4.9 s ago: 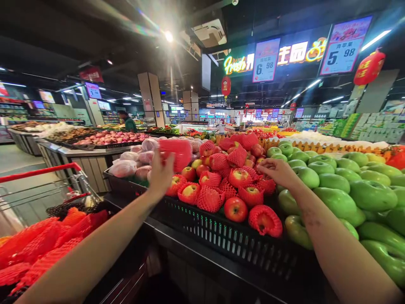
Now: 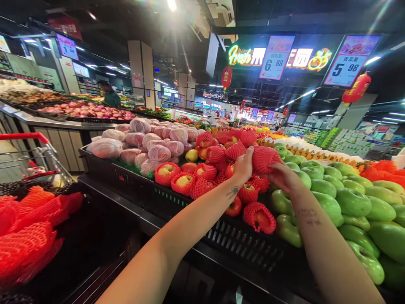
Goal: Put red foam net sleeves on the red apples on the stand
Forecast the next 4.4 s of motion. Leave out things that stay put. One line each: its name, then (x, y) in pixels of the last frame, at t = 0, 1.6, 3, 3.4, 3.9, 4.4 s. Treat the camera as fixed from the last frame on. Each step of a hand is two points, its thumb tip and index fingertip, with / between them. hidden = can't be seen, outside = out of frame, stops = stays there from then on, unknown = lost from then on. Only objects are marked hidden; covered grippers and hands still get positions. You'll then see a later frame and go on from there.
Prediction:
red foam net sleeve: (265, 159) (258, 160) (268, 158) (269, 156) (278, 150) (263, 158)
red apple: hidden (267, 159) (274, 156) (274, 154) (285, 149) (268, 156)
red apple: hidden hidden (190, 166) (197, 146) (252, 160) hidden
left hand: (257, 148)/(256, 160) (249, 151)/(249, 147) (190, 168)/(197, 161) (197, 158)/(197, 141) (256, 170)/(253, 153) (269, 174)/(267, 147)
right hand: (264, 165)/(261, 155) (270, 154)/(264, 154) (275, 151)/(274, 153) (275, 150)/(273, 151) (283, 146)/(283, 146) (264, 153)/(266, 153)

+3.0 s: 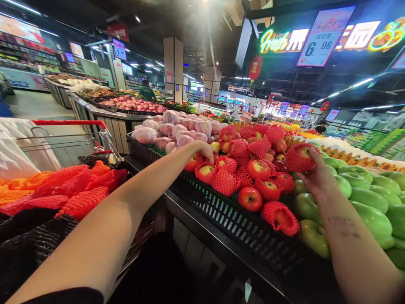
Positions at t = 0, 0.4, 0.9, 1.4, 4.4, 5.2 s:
red foam net sleeve: (297, 158) (298, 155) (312, 150) (291, 157) hidden hidden
red apple: (304, 156) (306, 154) (322, 149) (298, 156) hidden hidden
red apple: (212, 158) (220, 139) (278, 158) hidden hidden hidden
red foam net sleeve: hidden hidden hidden hidden (258, 112) (297, 155)
left hand: (212, 160)/(219, 154) (219, 151)/(221, 134) (281, 169)/(279, 151) (296, 175)/(298, 145) (246, 131)/(254, 132) (299, 158)/(284, 154)
right hand: (307, 151)/(305, 153) (307, 150)/(304, 151) (319, 145)/(319, 145) (294, 152)/(296, 152) (326, 142)/(297, 150) (301, 157)/(299, 147)

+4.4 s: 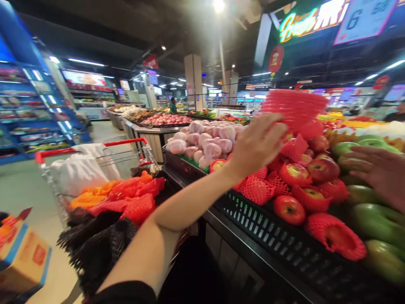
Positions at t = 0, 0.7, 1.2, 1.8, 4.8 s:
red foam net sleeve: (292, 111) (351, 155) (342, 162) (325, 172) hidden
left hand: (279, 135)/(288, 134) (353, 159)/(329, 154) unknown
right hand: (399, 135)/(350, 148) (359, 159)/(352, 144) (352, 160)/(348, 158) (324, 168)/(333, 175) unknown

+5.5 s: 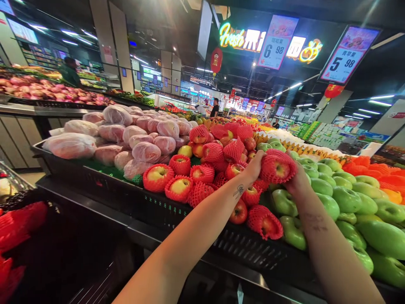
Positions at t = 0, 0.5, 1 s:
red apple: (280, 170) (273, 159) (279, 159)
red foam net sleeve: (276, 166) (269, 158) (276, 159)
right hand: (278, 157)/(275, 157) (280, 149)/(264, 155) (281, 150)/(275, 152)

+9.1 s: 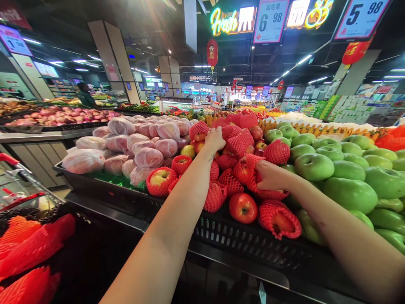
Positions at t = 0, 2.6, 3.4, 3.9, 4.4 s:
red foam net sleeve: (259, 176) (276, 154) (258, 143) (261, 146) (259, 152)
red apple: hidden (270, 147) (266, 139) (267, 143) (268, 151)
left hand: (220, 143)/(221, 130) (280, 143)/(280, 140) (258, 124)/(264, 135) (259, 127)/(264, 137) (261, 136)/(257, 147)
right hand: (256, 183)/(253, 177) (255, 160)/(259, 141) (286, 126)/(282, 133) (282, 127)/(271, 136) (252, 167)/(259, 141)

